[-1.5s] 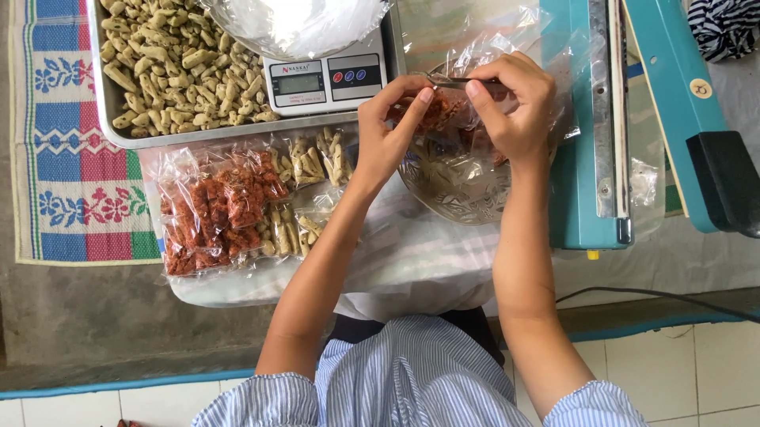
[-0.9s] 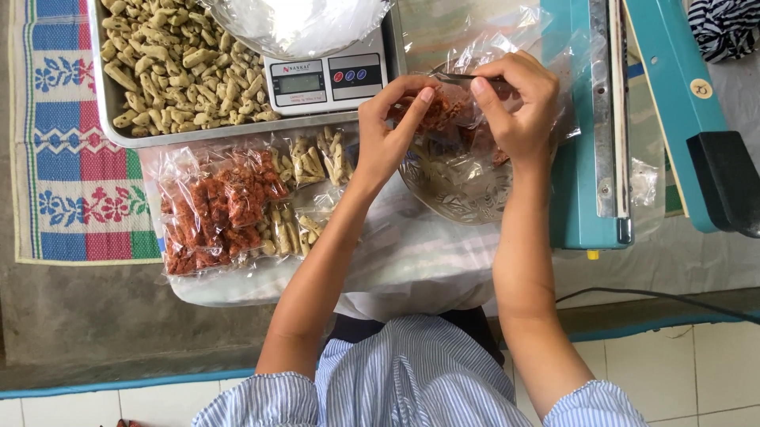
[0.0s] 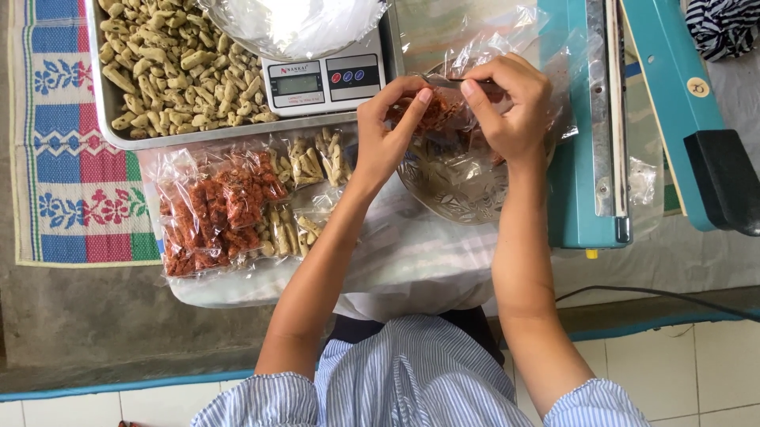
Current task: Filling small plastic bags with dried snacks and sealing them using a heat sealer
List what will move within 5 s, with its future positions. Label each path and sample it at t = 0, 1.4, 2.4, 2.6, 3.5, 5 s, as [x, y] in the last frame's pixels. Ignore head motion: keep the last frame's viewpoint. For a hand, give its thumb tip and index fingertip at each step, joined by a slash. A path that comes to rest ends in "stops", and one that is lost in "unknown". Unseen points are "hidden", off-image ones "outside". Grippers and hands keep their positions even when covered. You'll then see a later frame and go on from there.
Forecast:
right hand: [466, 81]/[461, 88] [472, 77]/[468, 87] stops

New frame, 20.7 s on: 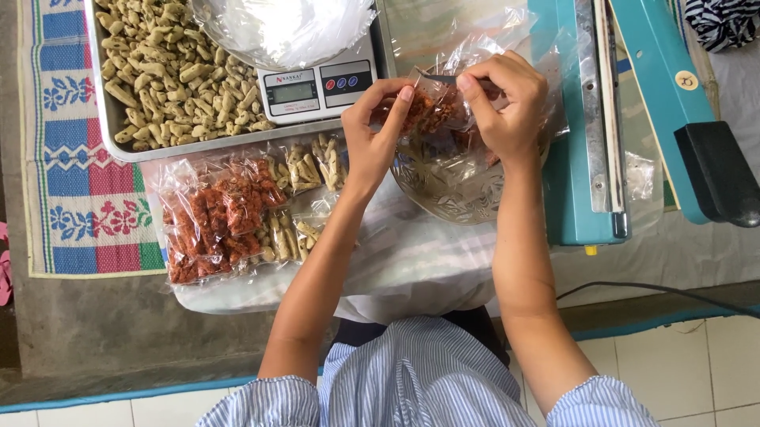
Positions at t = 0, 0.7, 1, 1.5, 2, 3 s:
right hand: [461, 75]/[460, 89] [464, 72]/[464, 86] [464, 73]/[463, 85] [475, 66]/[472, 85] [461, 75]/[459, 90] [463, 74]/[461, 89]

